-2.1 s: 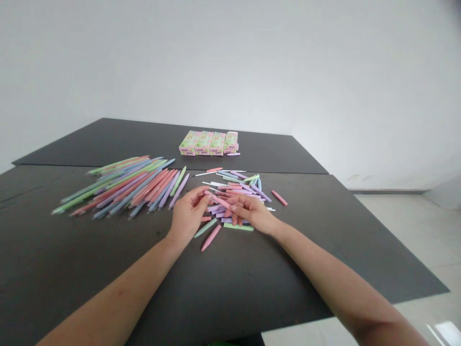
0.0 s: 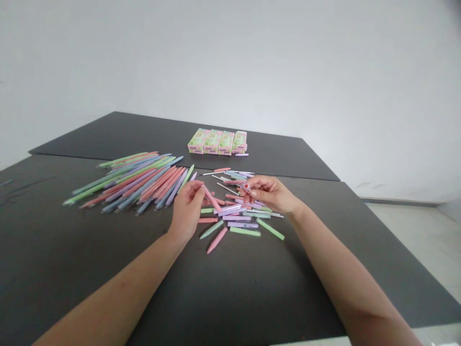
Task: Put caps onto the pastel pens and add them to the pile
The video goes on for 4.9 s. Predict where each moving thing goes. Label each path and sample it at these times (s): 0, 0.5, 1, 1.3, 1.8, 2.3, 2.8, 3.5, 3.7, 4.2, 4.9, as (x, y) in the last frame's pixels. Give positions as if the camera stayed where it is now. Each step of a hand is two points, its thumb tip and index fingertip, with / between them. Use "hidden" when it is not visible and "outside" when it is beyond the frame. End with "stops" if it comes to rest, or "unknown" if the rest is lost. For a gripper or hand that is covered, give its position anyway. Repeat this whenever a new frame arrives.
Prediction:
pink pen barrel: (212, 200) (210, 196) (217, 186) (219, 187) (223, 193) (226, 194) hidden hidden hidden hidden hidden
purple pen barrel: hidden hidden hidden hidden (233, 186) (243, 188) (233, 196) (223, 194) (225, 198) stops
purple pen cap: hidden hidden hidden hidden hidden hidden hidden (235, 220) (236, 219) (251, 204) (252, 202)
left hand: (207, 188)/(204, 186) (204, 187)/(200, 185) (206, 188)/(201, 188) (209, 190)/(205, 190) (215, 196)/(213, 194) (216, 200)/(217, 195) (225, 202)/(232, 193) (217, 199)/(222, 195) (220, 202)/(224, 199) stops
right hand: (251, 194)/(245, 191) (250, 185)/(249, 187) (250, 190)/(247, 190) (235, 213)/(230, 209) (242, 190)/(238, 193) (242, 195)/(240, 188) (239, 190)/(228, 197) (244, 220)/(241, 223) (247, 221)/(247, 222) (253, 207)/(251, 201) (261, 209)/(249, 199)

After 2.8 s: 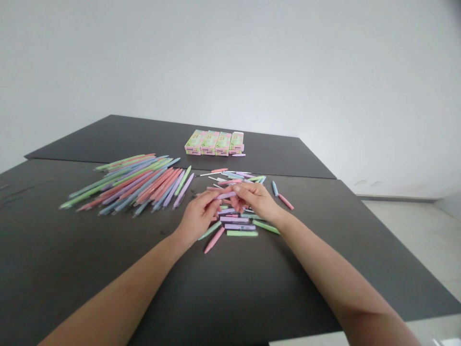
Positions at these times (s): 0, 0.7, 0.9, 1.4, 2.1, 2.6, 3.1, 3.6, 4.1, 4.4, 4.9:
purple pen cap: hidden (231, 219) (233, 219) (247, 203) (247, 201) (248, 196) (247, 199) hidden hidden hidden hidden
small pen part: hidden hidden hidden hidden hidden hidden hidden hidden (230, 204) (223, 199) (208, 187)
purple pen cap with clip: (241, 227) (241, 227) (241, 227) (241, 227) (241, 227) (241, 227) (241, 227) (241, 227) (241, 227) (241, 227) (247, 216)
left hand: (221, 202)/(228, 193) (214, 199)/(219, 195) (217, 202)/(221, 199) (218, 203)/(222, 199) (219, 203)/(222, 200) (217, 203)/(221, 200) (216, 203)/(219, 198) (203, 190)/(210, 187) (226, 205)/(231, 194) (223, 201)/(225, 199) (210, 194)/(210, 184)
right hand: (234, 190)/(223, 196) (241, 220)/(238, 222) (243, 220)/(244, 221) (248, 206)/(247, 200) (255, 208)/(243, 198) (257, 196)/(248, 194) (255, 203)/(249, 198) (236, 215)/(232, 218) (231, 205)/(232, 208) (237, 204)/(237, 208) (240, 219)/(240, 219)

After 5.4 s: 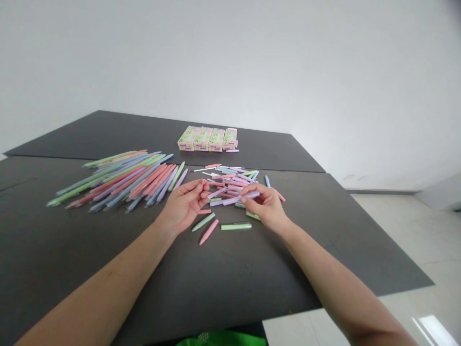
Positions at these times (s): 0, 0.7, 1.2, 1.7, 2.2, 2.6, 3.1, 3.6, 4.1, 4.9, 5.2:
small pen part: (205, 183) (205, 183) (204, 182) (205, 183) (205, 184) (205, 183) (205, 184) (216, 192) (222, 195) (223, 199) hidden
purple pen cap with clip: (249, 195) (247, 199) (253, 184) (239, 203) (232, 208) stops
blue pen cap: hidden hidden (249, 207) (249, 207) (249, 207) (249, 207) (251, 191) (239, 197) (226, 201) (229, 204) (235, 200)
left hand: (206, 188)/(207, 185) (207, 188)/(208, 186) (207, 188)/(208, 186) (207, 188)/(208, 186) (207, 188)/(209, 187) (208, 188)/(209, 187) (208, 188)/(209, 187) (218, 196)/(222, 192) (224, 199)/(226, 197) (227, 200)/(226, 203) (217, 193)/(219, 195)
right hand: (241, 200)/(241, 195) (246, 203)/(235, 202) (266, 178)/(253, 181) (239, 208)/(235, 207) (258, 200)/(251, 201) (255, 209)/(256, 211) (259, 194)/(252, 193) (246, 200)/(239, 197) (236, 200)/(233, 197) (228, 207)/(228, 202) (241, 203)/(242, 201)

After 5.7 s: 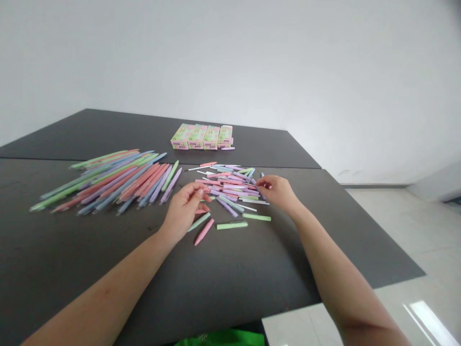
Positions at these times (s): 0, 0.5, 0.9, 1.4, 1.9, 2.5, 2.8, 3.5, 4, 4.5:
purple pen cap: hidden hidden (249, 195) (258, 181) (247, 191) hidden hidden hidden hidden hidden
purple pen barrel: hidden hidden hidden hidden hidden (231, 184) (225, 184) (222, 192) (221, 191) (211, 184)
left hand: (206, 191)/(207, 191) (207, 193)/(208, 192) (208, 193)/(208, 193) (208, 193)/(209, 193) (209, 193)/(209, 193) (208, 193)/(209, 193) (213, 194)/(216, 195) (208, 193)/(211, 192) (210, 193)/(212, 189) (205, 190)/(203, 187)
right hand: (261, 189)/(255, 188) (253, 197)/(252, 197) (251, 197)/(250, 197) (257, 182)/(254, 185) (249, 193)/(247, 192) (237, 186)/(236, 187) (232, 185)/(229, 188) (232, 197)/(217, 188) (233, 194)/(219, 192) (246, 183)/(240, 183)

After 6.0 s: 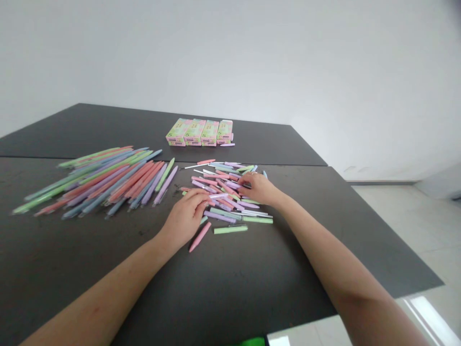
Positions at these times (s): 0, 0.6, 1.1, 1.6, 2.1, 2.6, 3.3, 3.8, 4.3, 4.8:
purple pen cap: (235, 185) (247, 167) (241, 180) hidden hidden hidden hidden hidden hidden hidden
blue pen barrel: hidden hidden hidden (254, 176) (250, 175) (244, 173) (251, 168) (242, 183) (240, 188) (240, 188)
right hand: (241, 189)/(239, 189) (255, 169)/(251, 174) (253, 177)/(246, 178) (256, 178)/(249, 171) (250, 176)/(248, 174) (247, 177)/(240, 171) (253, 166)/(246, 167) (251, 172)/(244, 170) (254, 172)/(247, 173) (260, 192)/(261, 194)

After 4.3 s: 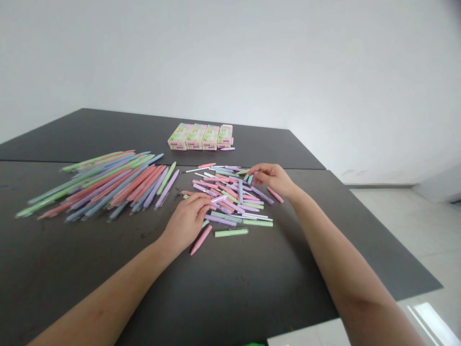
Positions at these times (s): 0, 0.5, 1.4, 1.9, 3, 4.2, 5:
purple pen cap: (262, 195) (263, 195) (228, 206) (223, 203) (232, 193) hidden hidden
purple pen cap: hidden hidden hidden hidden hidden (232, 169) (237, 185)
left hand: (206, 205)/(214, 208) (206, 204)/(213, 206) (214, 209)/(222, 211) (213, 209)/(222, 209) (208, 205)/(216, 207) (209, 208)/(218, 210) (206, 204)/(216, 202)
right hand: (254, 176)/(247, 176) (260, 195)/(261, 197) (223, 197)/(224, 197) (223, 200)/(219, 199) (241, 191)/(228, 187) (232, 172)/(230, 171) (229, 193)/(230, 191)

